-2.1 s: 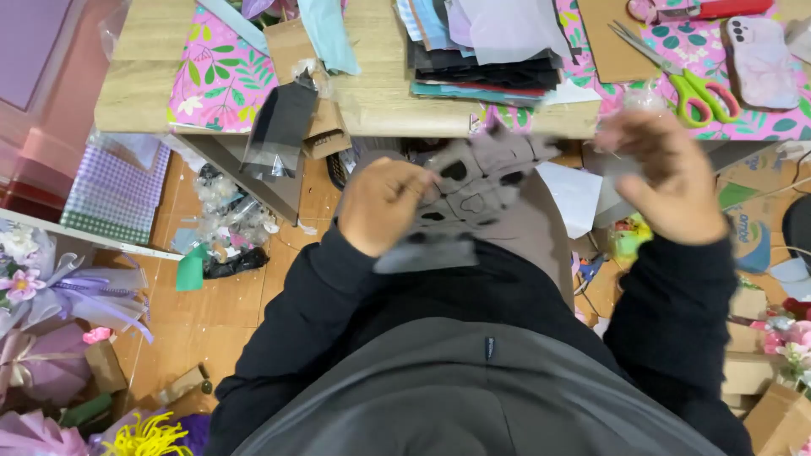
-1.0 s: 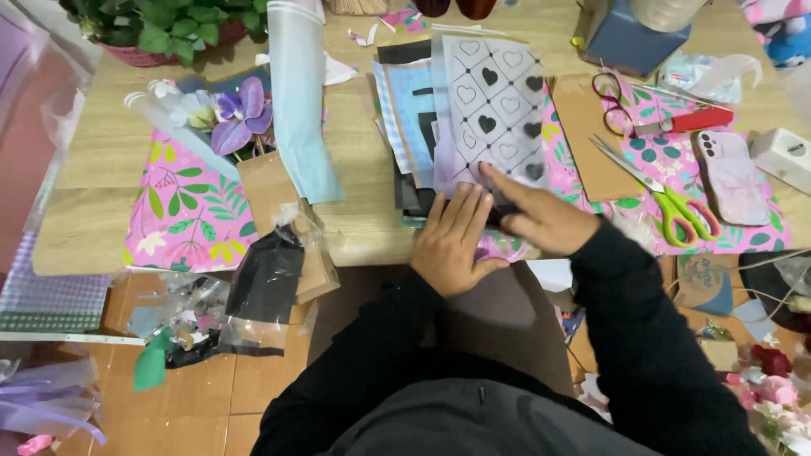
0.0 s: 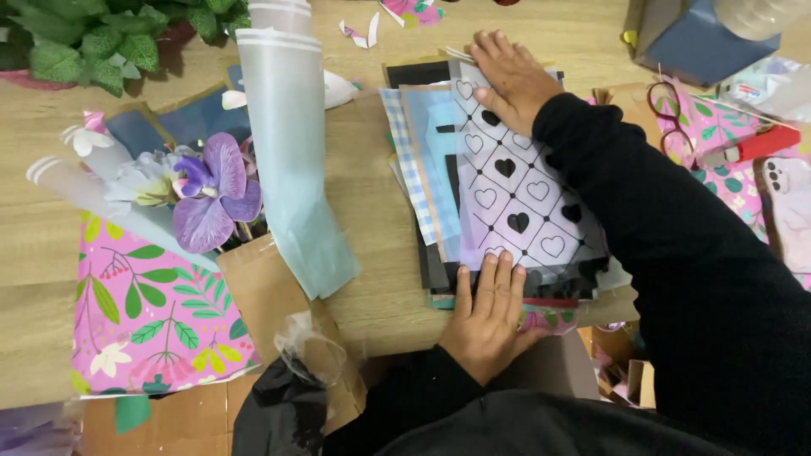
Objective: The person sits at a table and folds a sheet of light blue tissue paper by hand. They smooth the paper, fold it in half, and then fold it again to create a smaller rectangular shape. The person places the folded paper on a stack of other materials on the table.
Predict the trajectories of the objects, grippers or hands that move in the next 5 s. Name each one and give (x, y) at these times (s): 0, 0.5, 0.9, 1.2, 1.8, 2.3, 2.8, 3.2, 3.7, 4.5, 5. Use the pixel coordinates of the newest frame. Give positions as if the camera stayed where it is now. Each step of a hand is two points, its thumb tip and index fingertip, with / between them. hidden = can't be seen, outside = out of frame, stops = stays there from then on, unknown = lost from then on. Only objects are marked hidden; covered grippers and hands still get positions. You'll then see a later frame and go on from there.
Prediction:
heart-patterned translucent sheet: (522, 177) (537, 149) (521, 196) (526, 166) (564, 294) outside stops
black wrapping sheet: (279, 412) (279, 412) (279, 412) (279, 412) (279, 412) (279, 412) (265, 335) (429, 318) (566, 444) (449, 450) outside
crumpled clear tape strip: (308, 345) (308, 345) (308, 345) (308, 345) (308, 345) (308, 345) (328, 368) (347, 391) outside outside outside
orchid bouquet with cardboard base: (260, 272) (260, 272) (260, 272) (260, 272) (260, 272) (260, 272) (300, 337) (274, 307) (285, 333) stops
left hand: (553, 330)/(521, 267) (550, 319)/(515, 258) (550, 317)/(514, 260) (549, 321)/(517, 264) (543, 317)/(520, 264) (486, 420)/(484, 406) (376, 416)/(394, 392) (397, 409)/(393, 401) outside outside outside
right hand: (475, 91)/(472, 44) (477, 194)/(452, 119) (462, 161)/(441, 116) (478, 85)/(474, 36) (457, 231)/(430, 186) (340, 410)/(262, 387) (321, 317)/(321, 316) (445, 344)/(449, 344) outside outside outside

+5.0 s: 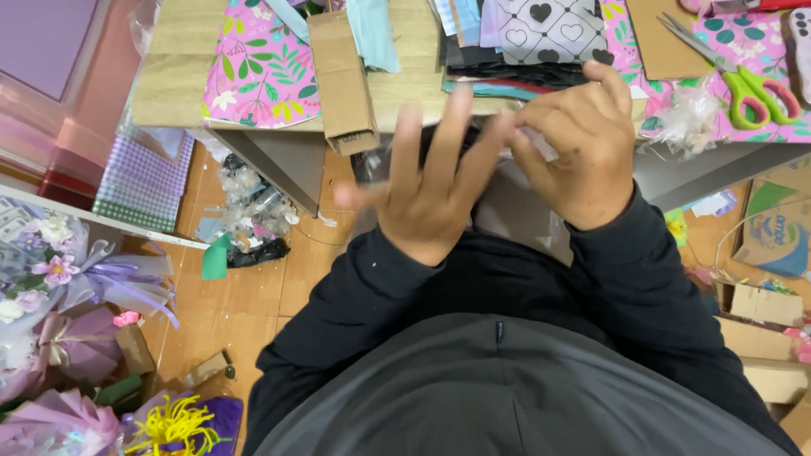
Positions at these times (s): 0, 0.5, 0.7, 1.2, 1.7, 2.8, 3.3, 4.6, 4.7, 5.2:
black wrapping sheet: (437, 146) (499, 160) (507, 169) (508, 186) (445, 152) (546, 160) (533, 195) outside outside outside
crumpled clear tape strip: (509, 149) (532, 159) (542, 167) (559, 175) (738, 118) hidden hidden hidden hidden hidden
left hand: (493, 131)/(500, 117) (474, 134)/(487, 146) (483, 139)/(493, 153) (489, 151)/(494, 164) (409, 138)/(417, 141) (512, 134)/(521, 129) (489, 155)/(487, 134) (452, 73)/(435, 45) (470, 70)/(439, 23) (533, 105)/(521, 44)
right hand: (515, 119)/(517, 124) (538, 153)/(546, 168) (553, 160)/(561, 180) (567, 166)/(580, 179) (808, 105)/outside (558, 209)/(632, 157) (588, 167)/(624, 112) (683, 30)/outside outside (544, 8)/outside

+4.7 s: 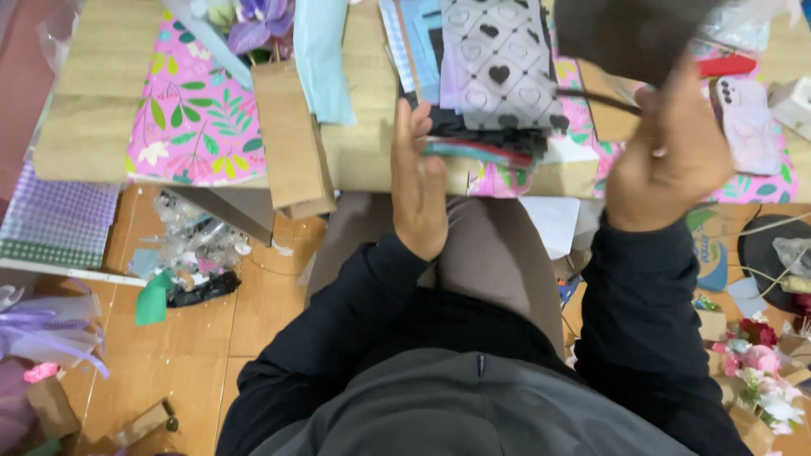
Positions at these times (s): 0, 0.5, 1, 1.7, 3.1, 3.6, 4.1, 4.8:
black wrapping sheet: (627, 35) (472, 57) (458, 68) (478, 71) (484, 67) stops
light blue tissue sheet: (323, 58) (323, 58) (323, 58) (323, 58) (384, 31) outside (516, 5) (559, 7)
light blue tissue sheet: hidden hidden hidden hidden (299, 79) (294, 41) (319, 38) (183, 36)
orchid bouquet with cardboard base: (286, 114) (286, 114) (286, 114) (286, 114) (264, 110) (249, 106) (263, 104) (177, 111)
left hand: (434, 162)/(400, 106) (496, 173)/(483, 113) (484, 173)/(468, 126) (483, 172)/(476, 120) (323, 223)/(275, 192) (316, 225)/(263, 192) (327, 214)/(275, 179) (250, 175)/(189, 145)
right hand: (658, 85)/(662, 50) (505, 81)/(504, 40) (437, 95)/(426, 64) (484, 28)/(493, 25) (356, 89)/(365, 119) (447, 90)/(467, 134) (472, 101)/(477, 137) (550, 86)/(526, 86)

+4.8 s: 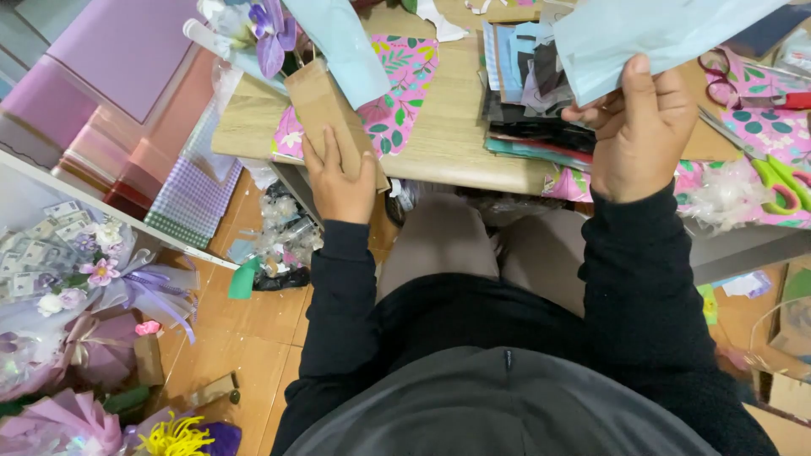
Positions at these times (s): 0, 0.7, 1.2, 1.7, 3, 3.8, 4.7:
light blue tissue sheet: (646, 32) (594, 233) (505, 182) (514, 212) (528, 228) (555, 250) (541, 251)
light blue tissue sheet: (342, 48) (374, 95) stops
orchid bouquet with cardboard base: (323, 104) (340, 125) stops
left hand: (367, 156)/(328, 127) (430, 166)/(471, 162) (486, 188)/(492, 175) (490, 210)/(502, 195) (527, 218)/(534, 204) (549, 247)/(561, 225) (563, 224)/(560, 234)
right hand: (637, 65)/(615, 72) (565, 130)/(573, 117) (578, 159)/(605, 125) (673, 123)/(676, 137) (738, 189)/(739, 194) (650, 204)/(660, 203) (582, 231)/(588, 237)

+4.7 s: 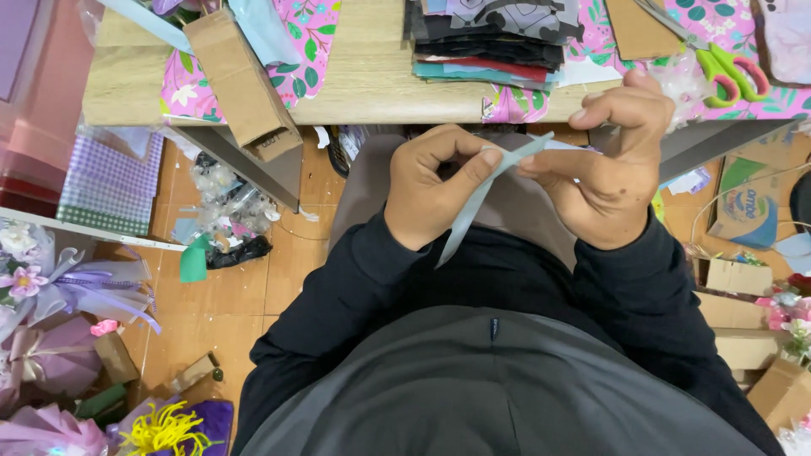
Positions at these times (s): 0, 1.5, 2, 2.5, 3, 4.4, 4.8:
light blue tissue sheet: (488, 184) (432, 97) (433, 96) (439, 94) (479, 116) (520, 11) outside
wad of clear tape: (678, 86) (678, 86) (665, 91) (666, 100) (672, 87) stops
left hand: (496, 154)/(495, 165) (323, 87)/(331, 59) (305, 90)/(326, 55) (320, 93)/(338, 64) (390, 104)/(365, 75) outside outside
right hand: (519, 159)/(525, 165) (708, 83)/(724, 86) (692, 80)/(701, 94) (634, 130)/(678, 61) (557, 126)/(555, 118) outside outside

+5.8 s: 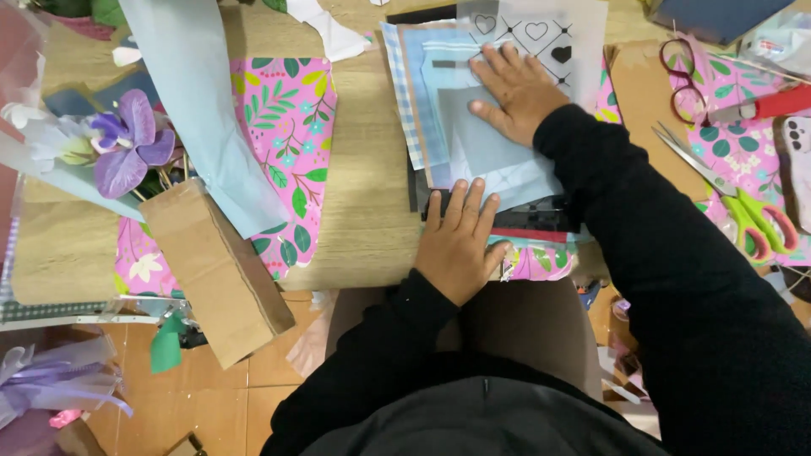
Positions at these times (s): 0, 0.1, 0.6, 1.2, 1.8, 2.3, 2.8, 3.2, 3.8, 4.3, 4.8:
light blue tissue sheet: (488, 133) (488, 136) (525, 147) (508, 141) (576, 390) stops
light blue tissue sheet: (196, 108) (196, 108) (196, 108) (196, 108) (196, 108) (339, 195) (566, 240) (618, 203) (202, 360) outside outside
orchid bouquet with cardboard base: (196, 234) (196, 234) (196, 234) (196, 234) (189, 217) (257, 258) (399, 365) (412, 324) (455, 323) (427, 321) (415, 334)
left hand: (511, 244)/(498, 198) (511, 246)/(497, 199) (507, 245)/(497, 198) (475, 152)/(418, 107) (291, 253)/(199, 238) (334, 368)/(241, 363) outside (409, 454)/outside outside (465, 441)/outside outside
right hand: (476, 104)/(474, 61) (479, 92)/(481, 51) (569, 94)/(630, 41) (546, 137)/(587, 101) (582, 214)/(644, 152) (462, 439)/(489, 431) outside (520, 393)/(541, 401) outside outside outside

